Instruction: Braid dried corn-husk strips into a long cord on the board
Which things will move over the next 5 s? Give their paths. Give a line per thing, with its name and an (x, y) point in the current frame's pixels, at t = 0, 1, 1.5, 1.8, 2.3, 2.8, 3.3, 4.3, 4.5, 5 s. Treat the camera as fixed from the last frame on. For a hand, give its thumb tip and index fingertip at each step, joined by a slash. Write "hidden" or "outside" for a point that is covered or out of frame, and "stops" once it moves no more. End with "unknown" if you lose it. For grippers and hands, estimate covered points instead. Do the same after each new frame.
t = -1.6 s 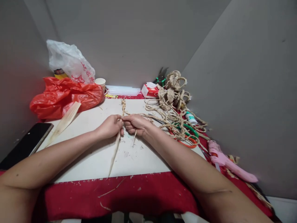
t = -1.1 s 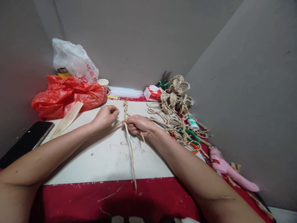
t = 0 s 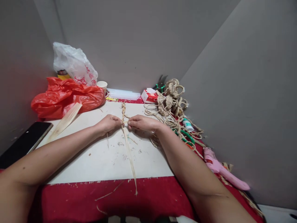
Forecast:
right hand: (127, 125)/(129, 131) (129, 126)/(133, 125) (125, 125)/(127, 129) (124, 125)/(127, 128) (128, 120)/(129, 122) (126, 125)/(129, 129) (124, 127)/(122, 131) (123, 122)/(124, 127) (123, 122)/(126, 129) (124, 126)/(127, 129)

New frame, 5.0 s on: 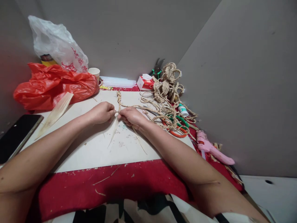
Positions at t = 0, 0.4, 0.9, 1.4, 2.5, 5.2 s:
wide dried corn husk: (56, 113) (56, 113) (56, 113) (56, 113) (56, 113) (124, 110)
left hand: (116, 115)/(114, 119) (122, 125)/(120, 126) (120, 113)/(121, 114) (120, 112)/(120, 116) (120, 113)/(117, 116) unknown
right hand: (119, 114)/(121, 117) (120, 114)/(124, 115) (120, 112)/(122, 114) (121, 114)/(122, 117) (118, 114)/(117, 119) (105, 60)/(118, 66)

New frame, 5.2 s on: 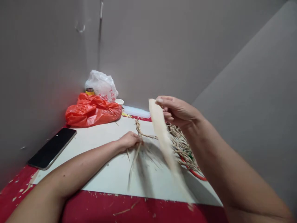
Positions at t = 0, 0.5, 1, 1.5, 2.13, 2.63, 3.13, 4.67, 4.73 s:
wide dried corn husk: (165, 141) (147, 179) (136, 177) (127, 174) (130, 175) (143, 162) (129, 172) (79, 145) (79, 145)
narrow corn-husk strip: hidden hidden hidden hidden hidden (151, 141) hidden (141, 155) (146, 157)
right hand: (151, 104)/(156, 107) (138, 148)/(143, 147) (138, 147)/(141, 150) (139, 149)/(142, 152) (140, 149)/(143, 150) (152, 134)/(154, 137) (193, 138)/(210, 149) (130, 131)/(129, 133) (136, 133)/(135, 138)

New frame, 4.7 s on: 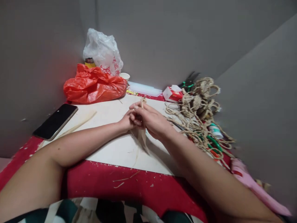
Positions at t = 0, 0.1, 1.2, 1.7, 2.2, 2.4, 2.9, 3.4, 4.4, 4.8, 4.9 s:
narrow corn-husk strip: (143, 131) (148, 133) (172, 144) (142, 147) (134, 148) (133, 146) (136, 150) (134, 150) (141, 148) (137, 149) (138, 148)
left hand: (142, 118)/(143, 119) (143, 118)/(143, 120) (145, 114)/(145, 119) stops
right hand: (132, 105)/(131, 109) (139, 108)/(137, 114) (165, 130)/(160, 127) (140, 132)/(145, 138) (142, 129)/(145, 132) (141, 131)/(145, 134) (143, 132)/(145, 135) (144, 131)/(146, 135) (145, 126)/(147, 129) (144, 128)/(145, 128) (142, 129)/(143, 129)

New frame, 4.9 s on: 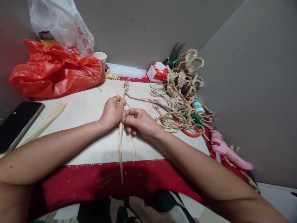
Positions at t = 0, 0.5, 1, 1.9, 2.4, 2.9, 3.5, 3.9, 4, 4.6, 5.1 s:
braided corn-husk cord: (126, 90) (125, 90) (124, 90) (122, 90) (121, 91) (118, 93) (123, 90) stops
narrow corn-husk strip: (120, 142) (123, 142) (126, 142) (115, 132) (108, 137) (105, 136) (112, 139) (110, 140) (110, 141) (135, 131) (129, 122)
right hand: (122, 121)/(124, 120) (121, 120)/(130, 123) (121, 117)/(124, 122) (123, 110)/(126, 117) (123, 114)/(127, 120) (120, 116)/(124, 121) (123, 118)/(127, 120) (125, 119)/(126, 119) (125, 119)/(127, 119) (128, 111)/(131, 112) (174, 81)/(177, 87)

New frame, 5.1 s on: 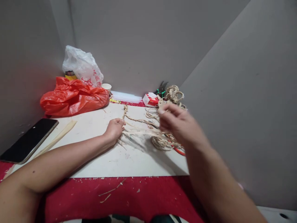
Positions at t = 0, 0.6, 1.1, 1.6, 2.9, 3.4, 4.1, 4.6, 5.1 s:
narrow corn-husk strip: (130, 139) (128, 152) (128, 147) (126, 152) (127, 151) (128, 147) (153, 130) (137, 120) (143, 131)
thin corn-husk sliver: (144, 131) (142, 162) (142, 155) (146, 184) (56, 117) stops
left hand: (124, 120)/(125, 124) (127, 122)/(127, 126) (127, 122)/(127, 126) (127, 123)/(127, 126) (129, 125)/(127, 127) (128, 123)/(128, 126) (132, 124)/(133, 126) stops
right hand: (159, 112)/(162, 114) (145, 128)/(144, 130) (159, 157)/(159, 162) (183, 139)/(186, 143) (118, 123)/(120, 124) (133, 136)/(132, 140) (148, 119)/(145, 117) (132, 122)/(135, 127) (135, 118)/(135, 124)

